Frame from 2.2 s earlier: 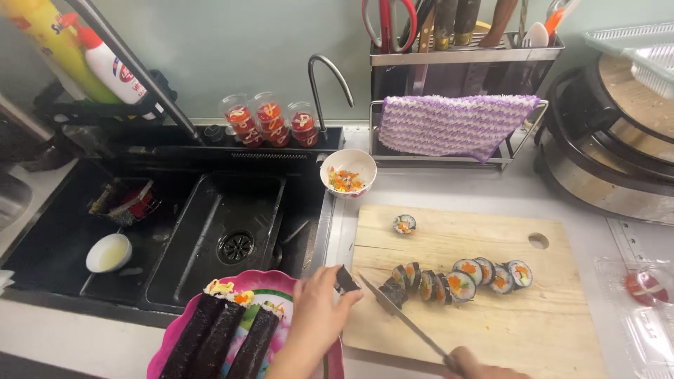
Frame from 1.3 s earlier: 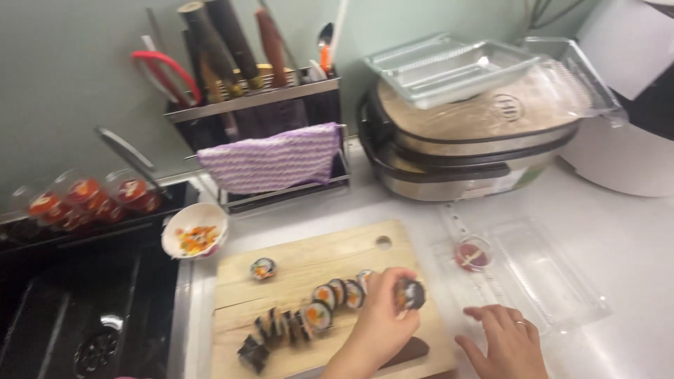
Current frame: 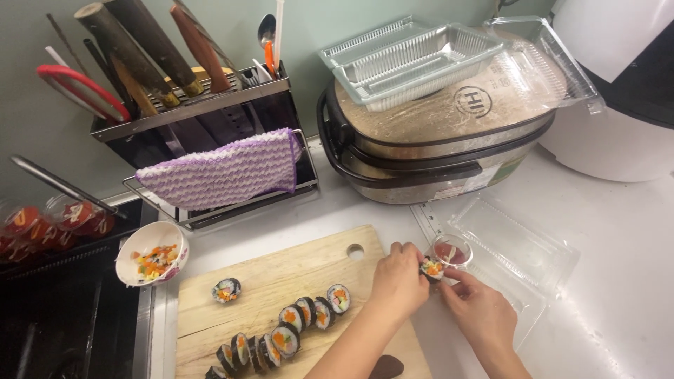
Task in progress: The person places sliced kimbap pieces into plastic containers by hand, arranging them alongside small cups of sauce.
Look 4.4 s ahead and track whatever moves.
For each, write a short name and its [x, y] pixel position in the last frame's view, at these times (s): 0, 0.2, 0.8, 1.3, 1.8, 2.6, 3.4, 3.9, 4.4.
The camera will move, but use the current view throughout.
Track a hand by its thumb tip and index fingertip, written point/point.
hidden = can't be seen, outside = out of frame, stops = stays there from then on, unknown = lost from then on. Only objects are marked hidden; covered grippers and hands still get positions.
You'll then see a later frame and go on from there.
kimbap slice: [223, 374] [223, 374] [223, 374] [223, 374] [222, 359] [386, 299] [476, 277] [473, 270] [478, 266]
kimbap slice: outside outside outside outside outside outside [308, 346] [379, 315] [469, 279]
left hand: [418, 276]/[419, 261] [425, 277]/[418, 265] [244, 338]/[243, 346] outside/[166, 373] outside/[174, 365] outside/[212, 360] unknown
right hand: [444, 284]/[439, 278] [446, 288]/[444, 277] [405, 291]/[405, 282] [302, 329]/[261, 294] outside/[171, 344] [363, 322]/[376, 279] [472, 292]/[481, 263] [458, 281]/[489, 260] [484, 281]/[496, 276]

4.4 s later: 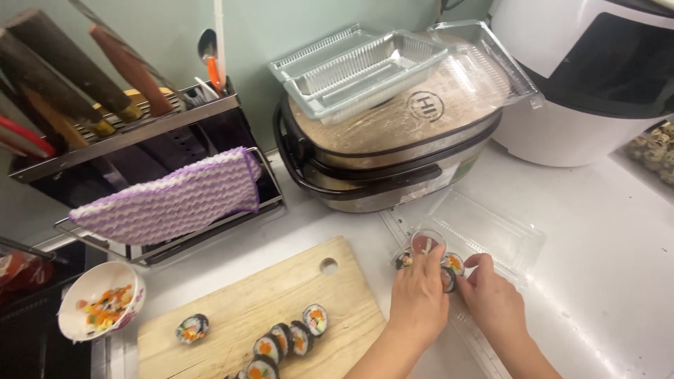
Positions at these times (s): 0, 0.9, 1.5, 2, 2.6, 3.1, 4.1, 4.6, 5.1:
kimbap end piece with protruding filling: [403, 260] [403, 260] [403, 260] [403, 260] [403, 260] [403, 260] [441, 267] [536, 216] [539, 219]
kimbap slice: [453, 263] [453, 263] [453, 263] [453, 263] [453, 263] [453, 263] [482, 271] [576, 231] [579, 232]
kimbap slice: [447, 279] [443, 274] [441, 272] [441, 272] [441, 272] [441, 272] [470, 278] [565, 233] [566, 235]
kimbap slice: hidden hidden outside outside [443, 284] [434, 283] [461, 290] [554, 239] [555, 240]
clear hinged plastic container: [474, 255] [474, 255] [474, 255] [474, 255] [474, 255] [478, 257] [504, 265] [565, 229] [585, 232]
small cup of red sauce: [427, 243] [427, 243] [427, 243] [427, 243] [427, 243] [427, 243] [456, 250] [554, 205] [557, 207]
left hand: [441, 295]/[441, 249] [454, 316]/[454, 299] outside outside [457, 295]/[437, 270] [423, 281]/[431, 270] [397, 296]/[395, 290] [300, 353]/[308, 338] [312, 269]/[302, 257]
right hand: [460, 279]/[471, 272] [459, 287]/[456, 277] [453, 285]/[464, 273] [456, 297]/[459, 292] [457, 308]/[456, 295] [449, 290]/[448, 292] [486, 328]/[483, 318] [539, 267]/[562, 254] [408, 62]/[398, 43]

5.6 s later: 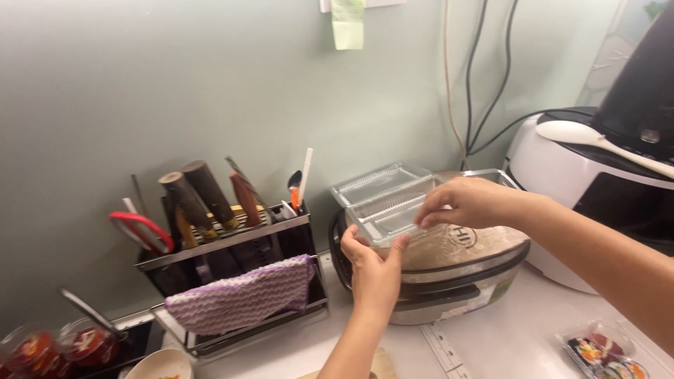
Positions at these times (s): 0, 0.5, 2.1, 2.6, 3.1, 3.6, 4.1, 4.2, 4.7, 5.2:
clear hinged plastic container: [392, 204] [393, 202] hidden hidden outside stops
small cup of red sauce: hidden hidden outside outside outside outside outside outside outside [448, 375]
stack of clear plastic containers: [392, 210] [393, 208] [427, 199] stops
left hand: [404, 235]/[357, 230] [410, 234]/[356, 220] outside [36, 343]/[20, 306] outside outside/[457, 360] outside/[442, 366] outside/[444, 370] outside/[441, 373] outside
right hand: [424, 222]/[417, 228] [430, 209]/[417, 212] unknown

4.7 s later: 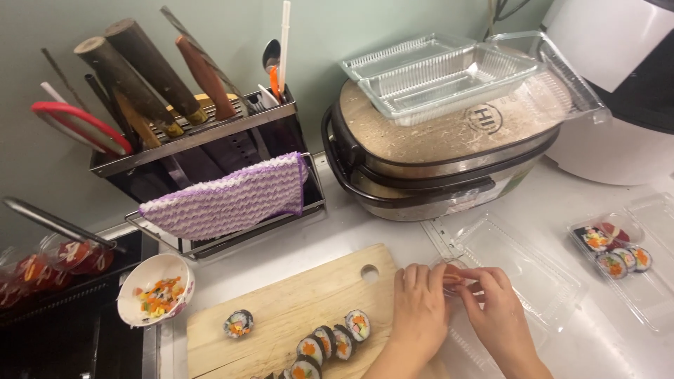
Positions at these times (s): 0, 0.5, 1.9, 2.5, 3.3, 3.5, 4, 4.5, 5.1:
small cup of red sauce: [452, 275] [446, 265] stops
small kimbap end piece: [239, 323] [239, 323] [242, 319] [342, 282] [430, 281] [424, 280] [424, 281] [418, 284] [418, 284]
left hand: [441, 298]/[442, 266] [437, 316]/[443, 286] [235, 338]/[232, 310] [345, 302]/[350, 273] [419, 288]/[431, 258] [408, 280]/[422, 259] [408, 285]/[424, 261] [343, 281]/[352, 259] outside/[235, 373]
right hand: [461, 286]/[459, 275] [449, 292]/[443, 279] [342, 358]/[331, 342] [458, 351]/[453, 333] [444, 300]/[435, 294] [440, 298]/[435, 293] [434, 297]/[434, 290] [444, 311]/[439, 304] [440, 280]/[428, 272]

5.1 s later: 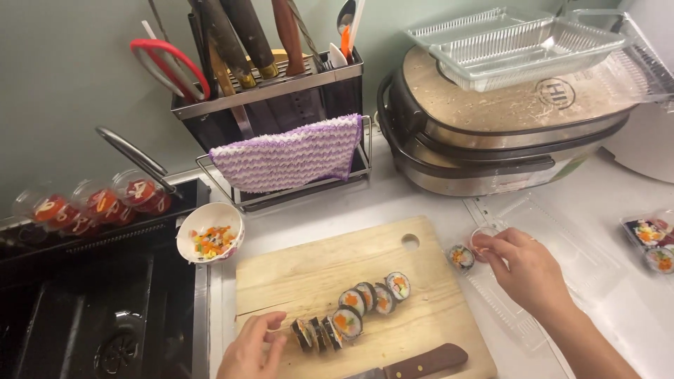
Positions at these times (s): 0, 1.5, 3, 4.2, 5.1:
kimbap slice: [331, 333] [331, 333] [323, 334] [515, 271] [510, 271]
left hand: [283, 334]/[284, 314] [470, 261]/[461, 248] [250, 322]/[260, 296] [490, 323]/[505, 309] [486, 324]/[492, 313]
right hand: [487, 252]/[475, 245] [486, 252]/[487, 251] [329, 356]/[307, 310] [523, 287]/[532, 245] [506, 286]/[515, 250]

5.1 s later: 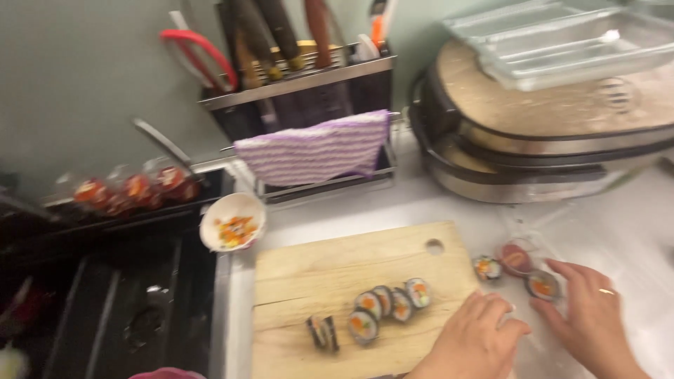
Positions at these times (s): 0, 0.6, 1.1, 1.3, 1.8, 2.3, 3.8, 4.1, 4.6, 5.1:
kimbap slice: [330, 333] [325, 330] [430, 318] [539, 292] [526, 301] [526, 292] [538, 290] stops
kimbap slice: [316, 332] [316, 332] [316, 332] [316, 332] [316, 332] [316, 332] [525, 300] stops
left hand: [510, 343]/[518, 331] [280, 354]/[277, 314] [338, 313]/[334, 285] [427, 325]/[434, 292] [509, 325]/[518, 303] [513, 327]/[522, 299] [533, 315]/[526, 267] [530, 318]/[518, 281] [482, 267]/[481, 251] [507, 304]/[477, 287]
right hand: [537, 302]/[550, 264] [326, 352]/[314, 313] [422, 330]/[428, 306] [526, 309]/[563, 277] [524, 320]/[540, 285] [525, 308]/[549, 272] [554, 335]/[553, 316] [544, 323]/[545, 309] [549, 314]/[546, 296] outside

